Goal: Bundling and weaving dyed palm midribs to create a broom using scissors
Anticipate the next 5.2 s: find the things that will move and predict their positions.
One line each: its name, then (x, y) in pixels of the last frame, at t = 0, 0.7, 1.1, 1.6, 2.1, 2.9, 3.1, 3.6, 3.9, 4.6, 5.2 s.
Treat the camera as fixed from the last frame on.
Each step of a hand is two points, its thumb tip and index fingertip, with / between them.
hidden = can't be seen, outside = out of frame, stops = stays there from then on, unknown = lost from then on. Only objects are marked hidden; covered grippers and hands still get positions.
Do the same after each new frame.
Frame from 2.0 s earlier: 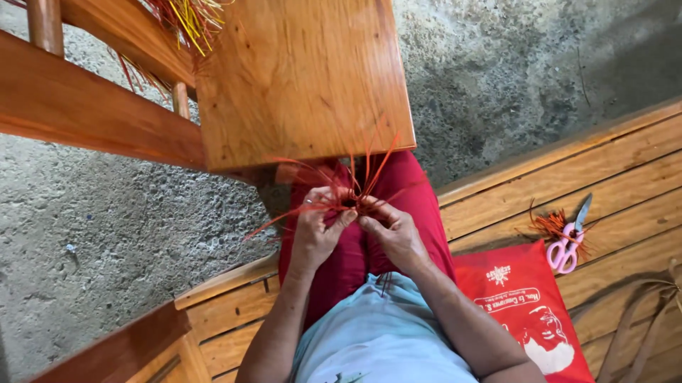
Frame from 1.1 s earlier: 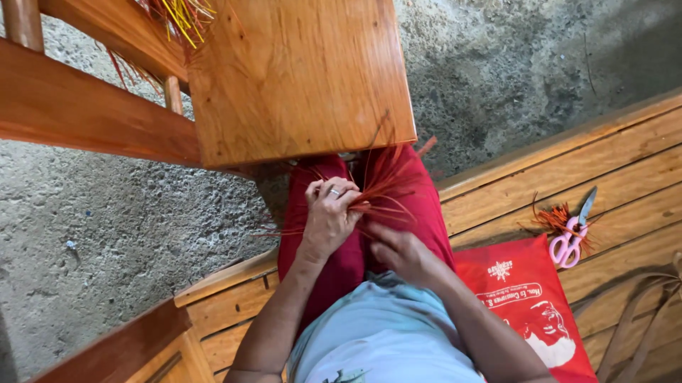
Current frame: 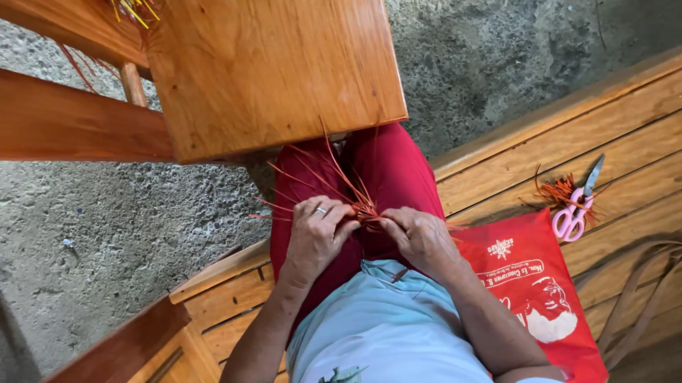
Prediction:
red woven palm strip bundle: (365, 213) (355, 212) (354, 211) (356, 206) (351, 205) (352, 204) (354, 202) (349, 195) (321, 210) (317, 233) (308, 228)
left hand: (361, 223)/(354, 212) (342, 215)/(343, 212) (342, 215)/(342, 214) (348, 214)/(341, 213) (340, 213)/(342, 210) (343, 213)/(344, 210) (345, 211)/(345, 209) (345, 203)/(343, 201) (312, 213)/(310, 214) (304, 234)/(306, 231) (301, 234)/(301, 226)
right hand: (381, 222)/(379, 216) (379, 229)/(369, 217) (370, 233)/(364, 223) (369, 226)/(365, 218) (357, 219)/(355, 213) (357, 220)/(360, 220) (358, 218)/(360, 217) (354, 209)/(359, 211) (322, 228)/(328, 233) (314, 258)/(314, 251) (311, 230)/(305, 225)

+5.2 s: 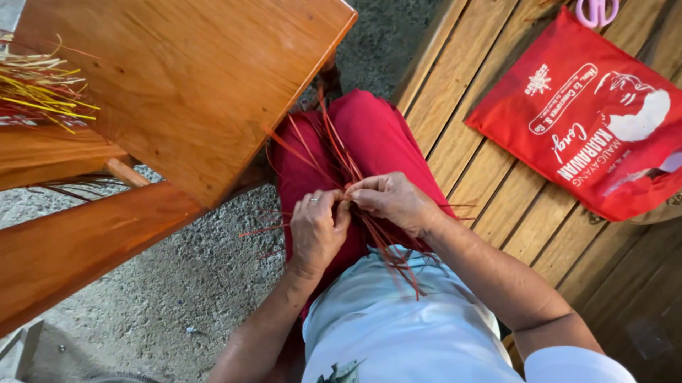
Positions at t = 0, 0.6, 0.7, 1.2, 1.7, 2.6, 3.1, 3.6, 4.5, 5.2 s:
red woven palm strip bundle: (350, 196) (373, 194) (375, 192) (370, 190) (372, 192) (364, 189) (397, 247) (404, 266) (387, 250) (349, 160)
left hand: (347, 205)/(342, 198) (363, 206)/(361, 199) (365, 204)/(365, 197) (359, 200)/(357, 194) (358, 199)/(358, 197) (353, 199)/(350, 195) (367, 253)/(368, 259) (378, 275)/(385, 269) (368, 261)/(367, 263) (325, 172)/(335, 159)
right hand: (352, 195)/(345, 195) (375, 215)/(379, 207) (378, 213)/(381, 206) (387, 229)/(380, 207) (388, 221)/(383, 206) (456, 168)/(425, 150) (444, 246)/(410, 227) (432, 267)/(410, 245) (409, 244)/(390, 229) (372, 166)/(367, 149)

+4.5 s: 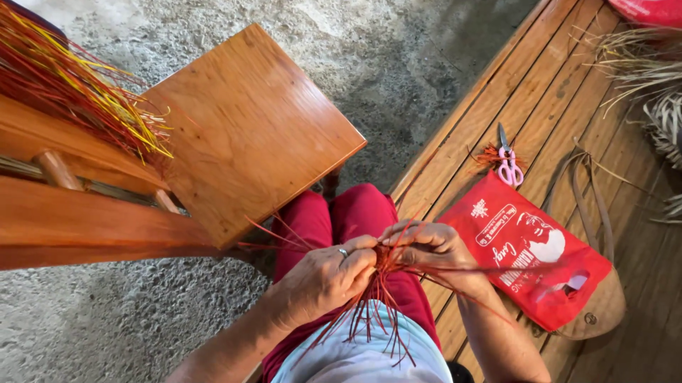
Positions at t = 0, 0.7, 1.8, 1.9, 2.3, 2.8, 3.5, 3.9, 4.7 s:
red woven palm strip bundle: (384, 259) (353, 221) (347, 218) (353, 228) (356, 246) (371, 264) (363, 262) (360, 263) (361, 270)
left hand: (369, 266)/(371, 262) (332, 228)/(340, 222) (333, 222)/(334, 225) (340, 229)/(340, 234) (348, 255)/(350, 258) (358, 267)/(358, 265) (358, 267)/(357, 262) (357, 265)/(355, 260) (357, 269)/(359, 268)
right hand: (399, 257)/(387, 247) (371, 223)/(368, 212) (384, 340)/(339, 354) (372, 307)/(345, 292) (368, 265)/(364, 247) (384, 286)/(380, 278) (369, 267)/(363, 260) stops

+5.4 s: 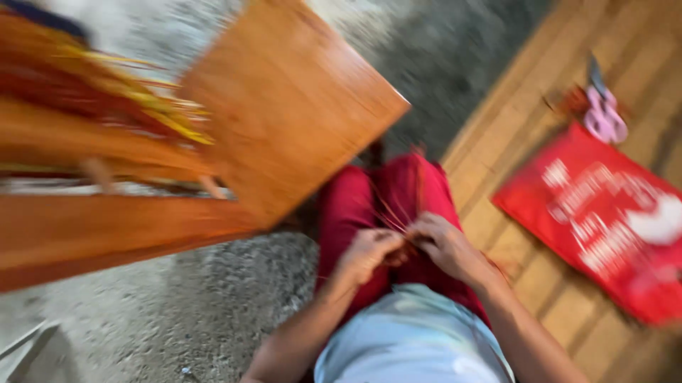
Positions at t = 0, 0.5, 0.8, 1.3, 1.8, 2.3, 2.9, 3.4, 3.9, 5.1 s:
red woven palm strip bundle: (401, 250) (400, 248) (397, 248) (403, 241) (401, 240) (400, 237) (399, 238) (402, 238) (404, 235) (411, 241)
right hand: (415, 246)/(405, 241) (413, 245)/(401, 241) (410, 243)/(400, 236) (411, 243)/(402, 235) (416, 247)/(401, 235) (407, 246)/(401, 235) (406, 250)/(402, 241) (417, 246)/(405, 240) (421, 241)/(408, 228) (415, 253)/(418, 249)

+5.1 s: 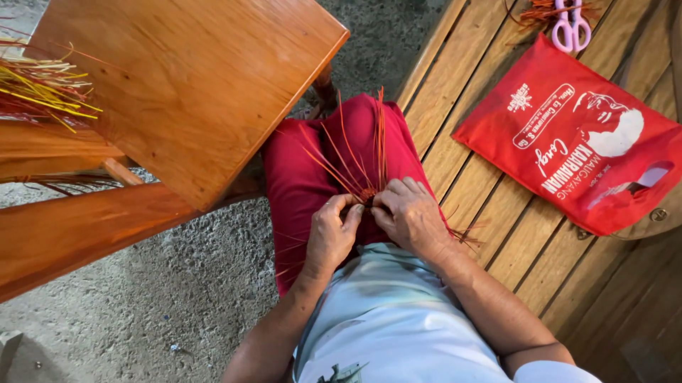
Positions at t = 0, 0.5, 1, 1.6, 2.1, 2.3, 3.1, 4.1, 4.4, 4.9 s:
right hand: (374, 210)/(377, 204) (359, 203)/(353, 196) (376, 224)/(375, 220) (376, 209)/(375, 205) (373, 207)/(373, 203) (374, 209)/(372, 205) (370, 206)/(370, 206) (367, 198)/(361, 201) (362, 201)/(354, 203) (369, 204)/(371, 199)

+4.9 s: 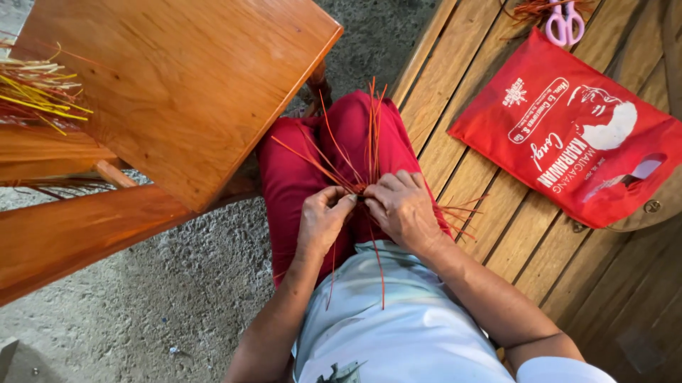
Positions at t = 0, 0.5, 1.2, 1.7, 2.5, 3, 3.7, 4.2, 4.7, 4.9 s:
red woven palm strip bundle: (359, 191) (363, 193) (364, 193) (365, 198) (360, 191) (360, 190) (354, 192) (355, 199) stops
right hand: (364, 201)/(366, 195) (360, 216)/(368, 209) (365, 216)/(360, 210) (367, 222)/(363, 216) (363, 201)/(367, 197) (361, 203)/(368, 208) (359, 198)/(356, 192) stops

